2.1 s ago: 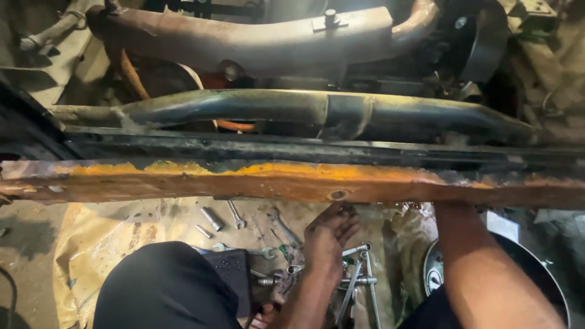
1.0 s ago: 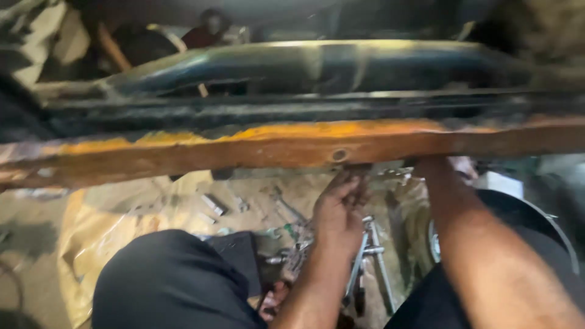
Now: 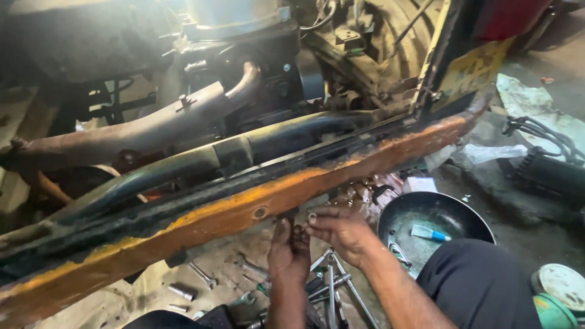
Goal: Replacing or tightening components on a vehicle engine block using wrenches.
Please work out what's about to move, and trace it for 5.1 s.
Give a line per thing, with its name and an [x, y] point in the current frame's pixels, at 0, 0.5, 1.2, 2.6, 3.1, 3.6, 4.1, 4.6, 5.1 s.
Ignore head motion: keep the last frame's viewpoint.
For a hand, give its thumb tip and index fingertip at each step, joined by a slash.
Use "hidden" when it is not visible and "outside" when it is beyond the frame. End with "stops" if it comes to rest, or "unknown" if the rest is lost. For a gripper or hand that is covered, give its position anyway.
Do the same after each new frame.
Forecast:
left hand: [286, 222]/[284, 214] [293, 219]/[297, 209] [295, 220]/[298, 208] [292, 216]/[298, 212] [294, 218]/[296, 212] [292, 216]/[288, 214] [290, 214]/[290, 211] stops
right hand: [315, 220]/[311, 213] [305, 210]/[302, 208] [302, 208]/[300, 211] [295, 207]/[295, 207] [295, 207]/[295, 207] [324, 213]/[317, 202] [315, 206]/[311, 196] [309, 216]/[306, 203] [297, 205]/[296, 197]

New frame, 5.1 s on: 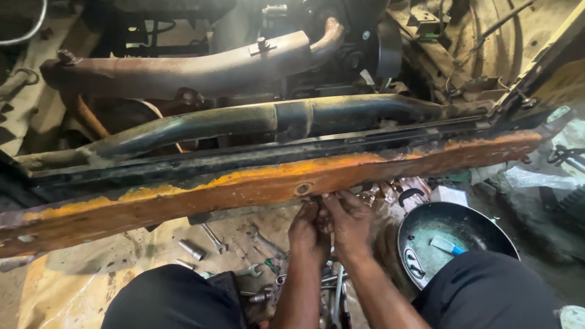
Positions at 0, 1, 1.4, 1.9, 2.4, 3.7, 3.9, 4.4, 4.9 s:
left hand: [313, 202]/[317, 200] [310, 199]/[318, 199] [309, 199]/[316, 197] [311, 201]/[320, 199] [311, 199]/[319, 199] [315, 204]/[317, 199] [313, 205]/[313, 202] [334, 211]/[326, 195] [339, 200]/[332, 200]
right hand: [326, 196]/[326, 187] [321, 196]/[317, 196] [320, 195]/[319, 192] [327, 195]/[322, 197] [321, 194]/[321, 197] [333, 209]/[330, 203] [329, 205]/[319, 199] stops

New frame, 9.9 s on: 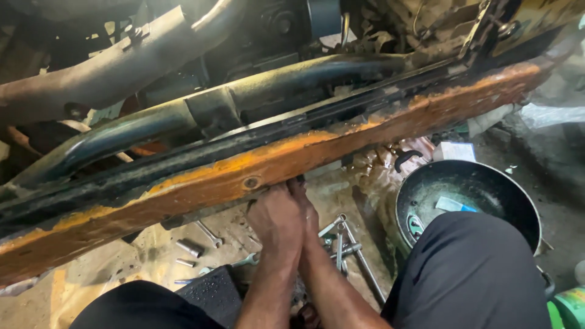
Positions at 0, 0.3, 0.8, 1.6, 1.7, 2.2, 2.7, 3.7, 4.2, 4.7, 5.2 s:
right hand: [293, 190]/[283, 177] [295, 185]/[284, 172] [296, 182]/[286, 172] [295, 181]/[283, 172] [291, 186]/[283, 173] [288, 191]/[290, 172] [295, 181]/[285, 171] [288, 189]/[287, 168] [291, 187]/[292, 166] [292, 183]/[291, 165] [298, 179]/[290, 165]

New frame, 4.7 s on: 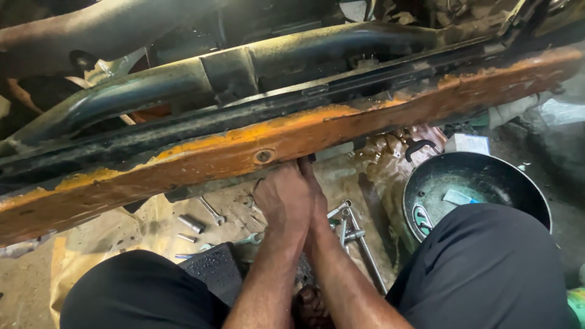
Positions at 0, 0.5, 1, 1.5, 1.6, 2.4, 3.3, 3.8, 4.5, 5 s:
right hand: [297, 172]/[296, 153] [304, 167]/[296, 153] [305, 167]/[301, 154] [306, 161]/[288, 155] [307, 160]/[289, 156] [303, 162]/[289, 153] [303, 165]/[288, 158] stops

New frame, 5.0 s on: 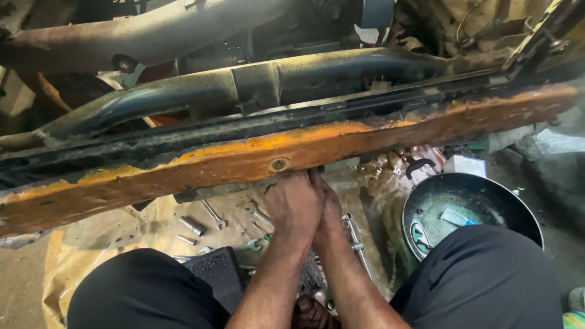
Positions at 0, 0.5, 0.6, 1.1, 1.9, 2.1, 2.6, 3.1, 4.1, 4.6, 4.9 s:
left hand: [314, 169]/[308, 180] [314, 169]/[307, 180] [313, 170]/[305, 179] [313, 174]/[305, 182] [314, 172]/[307, 185] [315, 169]/[305, 184] [316, 165]/[308, 178] [313, 168]/[305, 178] [343, 228]/[349, 245] [341, 225]/[355, 241] [319, 211]/[329, 226]
right hand: [317, 173]/[300, 165] [316, 173]/[299, 168] [317, 173]/[301, 165] [314, 170]/[297, 164] [313, 172]/[298, 162] [315, 187]/[305, 186] [429, 240]/[435, 223] [419, 226]/[418, 224] [441, 250]/[454, 244] [403, 227]/[406, 221] [336, 235]/[328, 226]

